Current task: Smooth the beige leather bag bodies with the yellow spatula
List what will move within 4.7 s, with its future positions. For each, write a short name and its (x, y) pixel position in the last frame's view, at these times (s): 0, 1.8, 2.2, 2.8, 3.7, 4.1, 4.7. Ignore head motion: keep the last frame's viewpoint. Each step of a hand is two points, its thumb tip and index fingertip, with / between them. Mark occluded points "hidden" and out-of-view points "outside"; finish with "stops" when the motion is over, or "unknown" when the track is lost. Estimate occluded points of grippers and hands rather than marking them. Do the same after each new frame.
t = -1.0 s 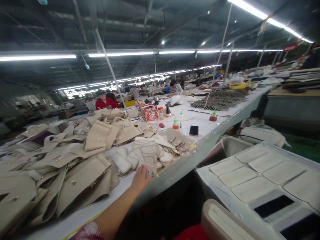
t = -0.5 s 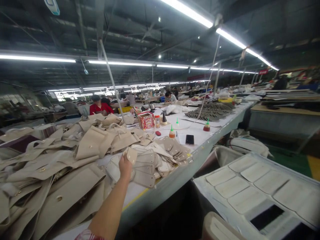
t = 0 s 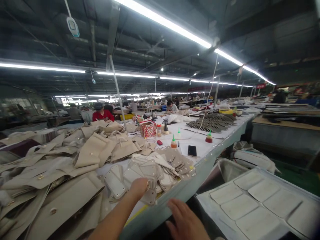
beige oval base panel with metal studs: (142, 181) outside outside outside outside outside outside
left hand: (150, 181)/(147, 182) outside unknown
right hand: (173, 222)/(168, 204) outside outside outside outside outside outside

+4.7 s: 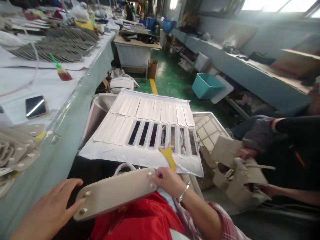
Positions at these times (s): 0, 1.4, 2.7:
beige leather bag body with handles: (125, 171) (112, 206) (118, 203)
left hand: (83, 195)/(82, 186) (67, 203)/(63, 215) (106, 213)/(108, 175)
right hand: (152, 177)/(158, 182) (92, 218)/(92, 181) (129, 192)/(129, 164)

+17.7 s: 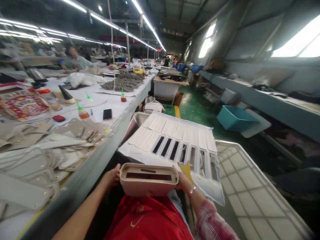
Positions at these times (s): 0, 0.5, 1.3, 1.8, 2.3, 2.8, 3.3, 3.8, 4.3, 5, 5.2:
pinkish bag lining with white oval base: (138, 135) (138, 135) (138, 135) (140, 135) (139, 136) (136, 130) (148, 113) (155, 110) (175, 122) (143, 169) (139, 168)

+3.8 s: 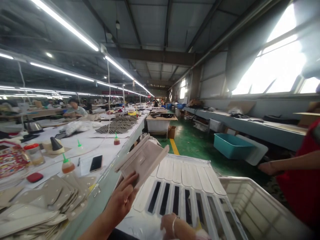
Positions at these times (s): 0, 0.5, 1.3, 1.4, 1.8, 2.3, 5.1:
pinkish bag lining with white oval base: (142, 162) (164, 181) outside outside outside outside outside
left hand: (137, 191)/(134, 198) outside outside outside outside outside outside
right hand: (159, 229)/(159, 220) (165, 210)/(163, 197) outside/(148, 233) outside/(137, 236) outside outside unknown

